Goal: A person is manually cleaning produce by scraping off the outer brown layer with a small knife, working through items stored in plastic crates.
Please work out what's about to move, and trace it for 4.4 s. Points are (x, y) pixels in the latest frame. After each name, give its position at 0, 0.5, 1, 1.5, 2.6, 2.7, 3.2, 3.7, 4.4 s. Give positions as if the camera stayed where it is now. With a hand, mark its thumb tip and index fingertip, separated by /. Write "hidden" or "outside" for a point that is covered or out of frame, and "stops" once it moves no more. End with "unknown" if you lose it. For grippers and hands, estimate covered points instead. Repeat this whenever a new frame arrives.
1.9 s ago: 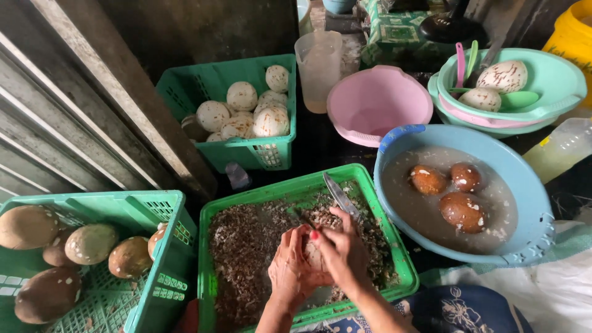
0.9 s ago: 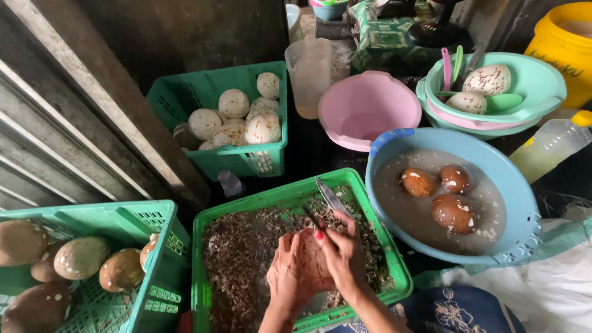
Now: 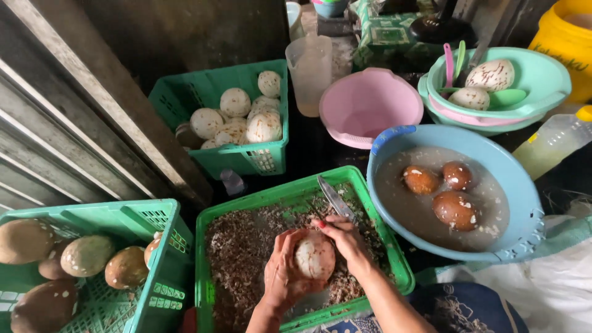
small black-handled peeling knife: (314, 220) (315, 218) (306, 221) (320, 212) (300, 218) (317, 210) (316, 230) (317, 216) (293, 239)
left hand: (326, 283)/(304, 232) (333, 275)/(302, 225) (314, 263)/(297, 224) (318, 283)/(302, 225) (327, 272)/(301, 220) (320, 273)/(306, 226) (323, 276)/(294, 227) (329, 281)/(312, 233) (329, 275)/(319, 239)
right hand: (317, 226)/(320, 222) (317, 229)/(318, 245) (311, 235)/(313, 233) (322, 222)/(321, 234) (308, 230)/(313, 230) (320, 222)/(319, 229) (316, 236)/(315, 239) (319, 230)/(320, 243) (302, 250)/(302, 237)

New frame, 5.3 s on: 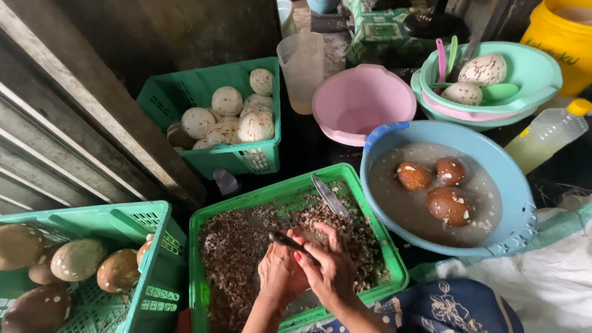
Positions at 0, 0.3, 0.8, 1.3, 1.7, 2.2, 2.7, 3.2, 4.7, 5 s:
white peeled coconut with brown flecks: (298, 265) (303, 259) (306, 258) (309, 257) (309, 264) (307, 259) (304, 260) (299, 260) (308, 266) (308, 262)
small black-handled peeling knife: (289, 242) (298, 229) (315, 215) (315, 216) (323, 216) (323, 215) (314, 219) (299, 251) (313, 219) (319, 225)
left hand: (312, 262)/(300, 230) (324, 278)/(295, 225) (318, 288)/(302, 231) (326, 284)/(302, 228) (313, 286)/(315, 245) (325, 293)/(284, 231) (325, 286)/(297, 229) (320, 279)/(294, 233) (318, 296)/(308, 236) (330, 289)/(300, 228)
right hand: (300, 253)/(302, 239) (304, 244)/(306, 238) (321, 229)/(314, 228) (316, 232)/(309, 241) (326, 228)/(317, 231) (333, 227)/(322, 222) (321, 233)/(312, 228) (305, 262)/(305, 250) (321, 230)/(309, 238) (320, 234)/(319, 252)

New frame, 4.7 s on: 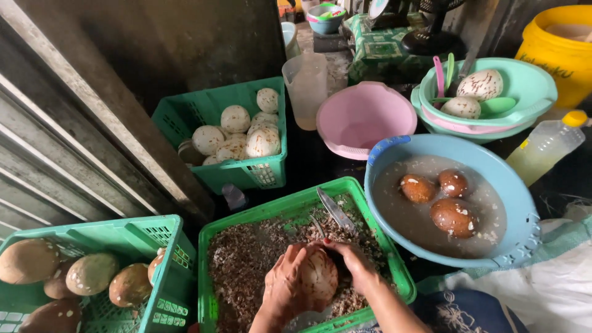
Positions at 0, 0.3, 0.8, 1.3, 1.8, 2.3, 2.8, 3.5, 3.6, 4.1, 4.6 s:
small black-handled peeling knife: (319, 229) (324, 234) (307, 260) (305, 243) (312, 227) (324, 231) (309, 238) (317, 229) (316, 234) (297, 252) (311, 225)
left hand: (324, 306)/(314, 245) (336, 299)/(306, 238) (329, 290)/(303, 245) (330, 292)/(307, 244) (326, 294)/(302, 242) (331, 303)/(305, 242) (337, 291)/(304, 244) (328, 294)/(302, 243) (330, 295)/(305, 244) (329, 290)/(306, 244) (331, 297)/(300, 244)
right hand: (326, 240)/(315, 248) (326, 243)/(325, 261) (312, 273)/(313, 261) (313, 254)/(312, 262) (320, 238)/(311, 241) (327, 242)/(315, 242) (310, 248)/(315, 258) (322, 243)/(320, 252) (317, 247)/(316, 260) (309, 258)/(311, 255) (317, 239)/(315, 241)

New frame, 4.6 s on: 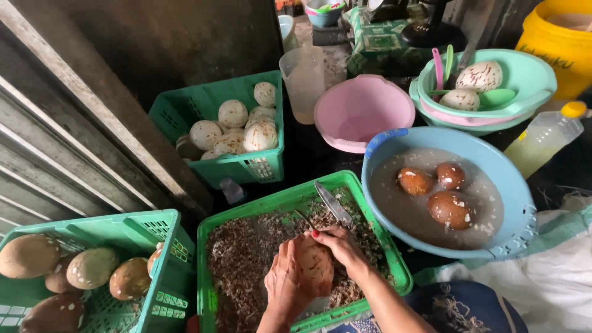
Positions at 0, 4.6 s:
left hand: (328, 292)/(295, 240) (414, 232)/(407, 199)
right hand: (312, 235)/(311, 237) (413, 207)/(409, 201)

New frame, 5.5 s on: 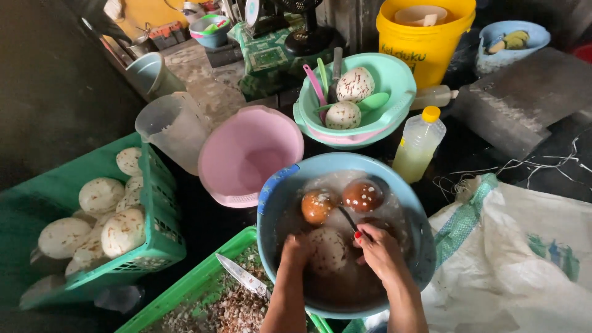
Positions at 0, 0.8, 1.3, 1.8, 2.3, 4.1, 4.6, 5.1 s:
white peeled coconut with brown flecks: (326, 251) (332, 248) (336, 249) (331, 249) (337, 248) hidden hidden outside
left hand: (306, 237)/(306, 244) (302, 239)/(304, 240) (303, 241)/(300, 236) (311, 235)/(313, 227) (353, 269)/(328, 223) unknown

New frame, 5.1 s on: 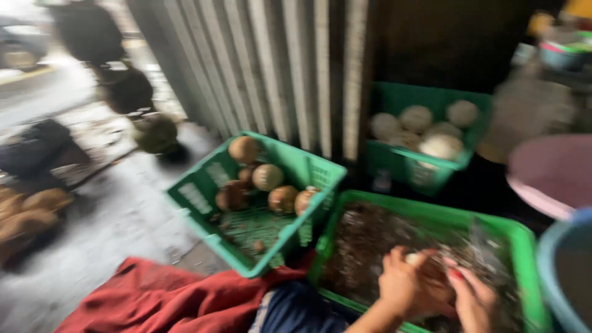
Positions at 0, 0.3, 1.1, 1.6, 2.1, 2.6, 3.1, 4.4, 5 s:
white peeled coconut with brown flecks: (426, 276) (428, 288) (439, 297) (438, 293) (439, 299) (445, 300) (441, 298) (441, 300) (444, 291)
small black-handled peeling knife: hidden (474, 261) (470, 264) (423, 286) (458, 258) (477, 270) (472, 263) (440, 270) (445, 276)
left hand: (447, 310)/(437, 254) (448, 320)/(428, 255) outside/(447, 271) (448, 310)/(445, 270) outside/(439, 267) outside/(449, 267) outside/(445, 270) (450, 303)/(446, 264) (455, 309)/(440, 258)
right hand: (454, 278)/(449, 268) (475, 278)/(457, 267) (469, 279)/(458, 272) (442, 296)/(440, 285) (462, 276)/(450, 288) (473, 279)/(463, 273) (468, 279)/(460, 275) (452, 281)/(455, 271) (458, 287)/(457, 281)

